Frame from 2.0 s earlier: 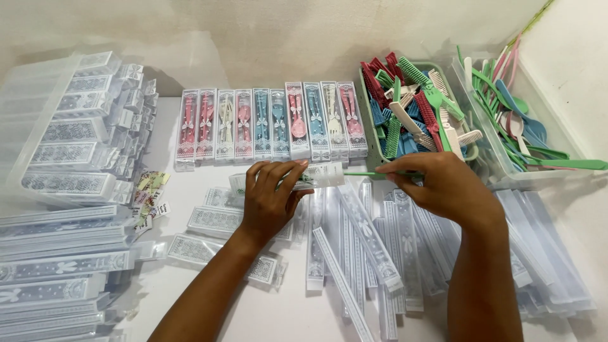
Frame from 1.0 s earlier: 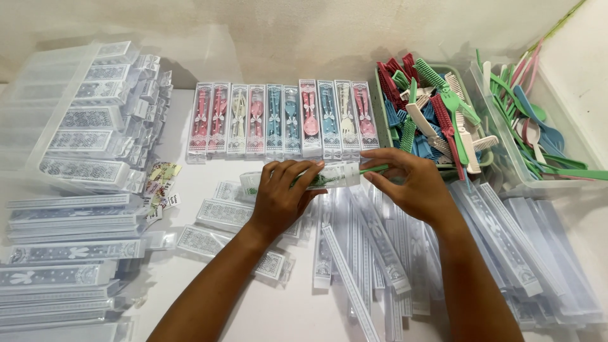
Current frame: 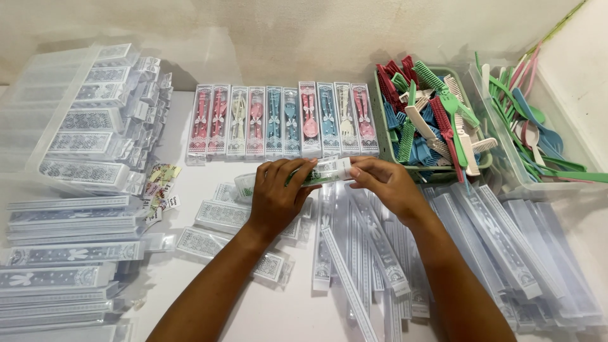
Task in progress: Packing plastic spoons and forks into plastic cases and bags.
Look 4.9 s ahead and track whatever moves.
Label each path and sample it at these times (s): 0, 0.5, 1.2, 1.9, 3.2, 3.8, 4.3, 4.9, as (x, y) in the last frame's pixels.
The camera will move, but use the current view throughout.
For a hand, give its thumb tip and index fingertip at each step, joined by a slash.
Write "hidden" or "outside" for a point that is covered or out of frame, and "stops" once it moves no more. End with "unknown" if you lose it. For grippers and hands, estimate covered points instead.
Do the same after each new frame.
green plastic fork: (311, 177) (297, 176) (289, 176) (289, 178) hidden hidden hidden hidden
green plastic spoon: hidden hidden hidden (539, 108) (384, 172) (366, 175) (325, 175) (300, 178)
right hand: (356, 172)/(348, 166) (359, 167)/(346, 171) (514, 129)/(512, 120) (521, 107)/(525, 97) (381, 183)/(364, 168) (387, 173)/(384, 164) (370, 172)/(370, 163) (362, 175)/(355, 180)

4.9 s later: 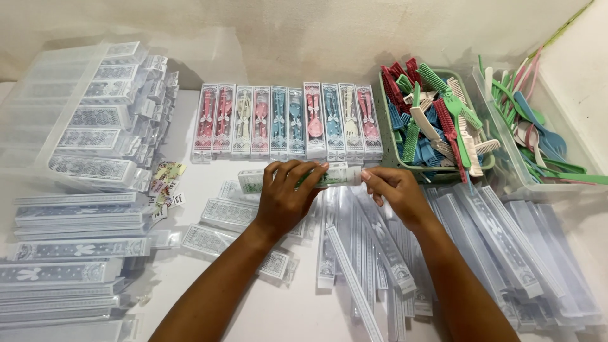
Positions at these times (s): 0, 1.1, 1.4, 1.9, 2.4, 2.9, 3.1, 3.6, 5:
clear patterned plastic case: (296, 177) (296, 176) (296, 175) (293, 175) (293, 175) (301, 178) (301, 179) (304, 180) (316, 137)
green plastic spoon: (304, 178) (299, 180) (299, 179) (297, 179) (297, 178) (301, 185) (301, 185) (304, 185) (317, 142)
right hand: (366, 175)/(359, 181) (373, 167)/(371, 150) (367, 173)/(360, 165) (363, 173)/(361, 174) (354, 180)/(359, 154) (368, 174)/(369, 154) (367, 177)/(365, 153) (353, 198)/(351, 167) (361, 179)/(360, 166)

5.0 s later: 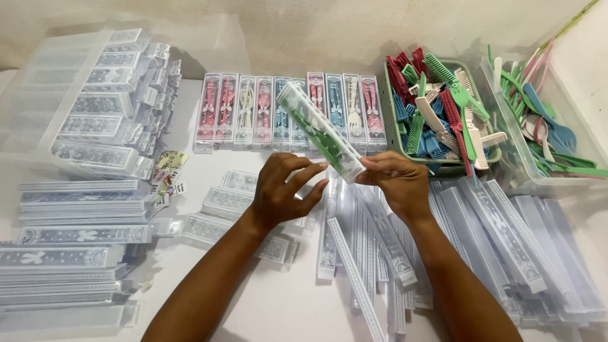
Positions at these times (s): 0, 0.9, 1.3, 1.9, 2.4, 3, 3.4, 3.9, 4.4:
clear patterned plastic case: (320, 131) (350, 104) (347, 112) (351, 120) (363, 108) (322, 122) (295, 111) (304, 108) (303, 108)
green plastic spoon: (321, 137) (349, 115) (344, 119) (351, 127) (362, 118) (322, 127) (296, 114) (304, 112) (303, 111)
left hand: (325, 182)/(322, 165) (324, 179)/(336, 166) (327, 177)/(331, 163) (333, 189)/(338, 174) (330, 176)/(334, 163) (319, 169)/(319, 145) (291, 148)/(290, 132) (307, 153)/(300, 131) (271, 197)/(277, 171)
right hand: (365, 174)/(365, 162) (354, 177)/(356, 158) (349, 177)/(347, 162) (347, 184)/(357, 146) (365, 173)/(364, 148) (345, 188)/(339, 161) (355, 185)/(345, 176) (363, 183)/(355, 173) (363, 184)/(355, 174)

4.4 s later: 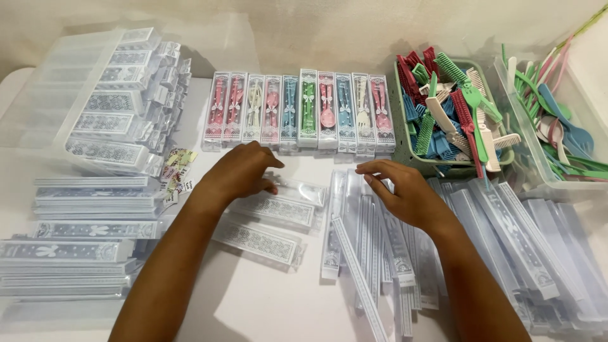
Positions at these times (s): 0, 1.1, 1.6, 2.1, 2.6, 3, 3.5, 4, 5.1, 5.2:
clear patterned plastic case: (280, 188) (335, 158) (316, 145) (309, 150) (300, 169) (293, 165) (293, 167) (293, 168) (287, 169) (287, 169)
left hand: (274, 193)/(281, 166) (312, 148)/(299, 123) (296, 146)/(269, 125) (281, 129)/(246, 116) (338, 192)/(339, 158) (333, 184)/(332, 155) (330, 183)/(330, 155) (327, 183)/(331, 161) stops
right hand: (367, 180)/(359, 170) (355, 186)/(361, 165) (363, 176)/(368, 154) (369, 180)/(362, 167) (365, 178)/(354, 172) (357, 175)/(370, 168) (349, 182)/(354, 175) (352, 181)/(357, 177) (438, 136)/(433, 124) (505, 120)/(502, 106)

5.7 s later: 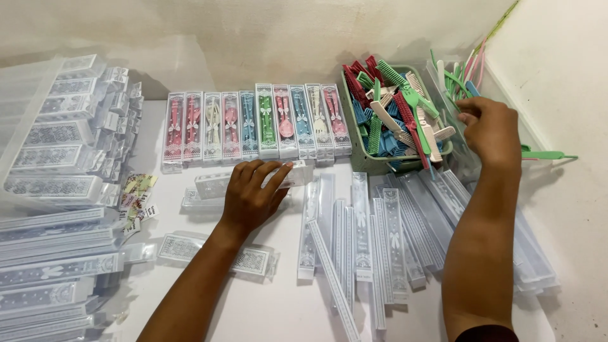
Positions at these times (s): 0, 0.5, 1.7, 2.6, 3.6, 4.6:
green plastic fork: hidden (374, 135) (347, 165) (296, 180) (265, 181) (249, 186)
right hand: (463, 116)/(460, 103) (384, 136)/(374, 119) (359, 161)/(352, 153) (322, 177)/(323, 168) (320, 179)/(319, 163) (305, 182)/(317, 157)

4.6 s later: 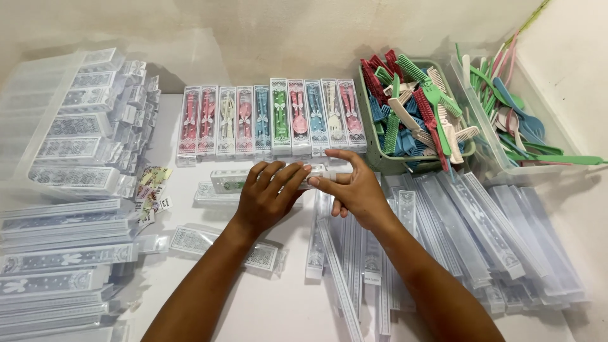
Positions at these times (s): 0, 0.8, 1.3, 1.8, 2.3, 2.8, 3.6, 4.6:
green plastic spoon: hidden (483, 82) (508, 64) (416, 97) (370, 165) (361, 167) (352, 175) (322, 174)
left hand: (306, 184)/(306, 166) (300, 183)/(296, 161) (298, 179)/(293, 158) (296, 178)/(290, 157) (298, 182)/(288, 158) (299, 186)/(291, 163) (302, 187)/(297, 162) (303, 187)/(298, 162)
right hand: (315, 181)/(328, 155) (484, 99)/(487, 78) (507, 74)/(510, 64) (428, 106)/(422, 88) (374, 171)/(372, 156) (362, 173)/(361, 162) (362, 179)/(358, 171) (335, 171)/(337, 158)

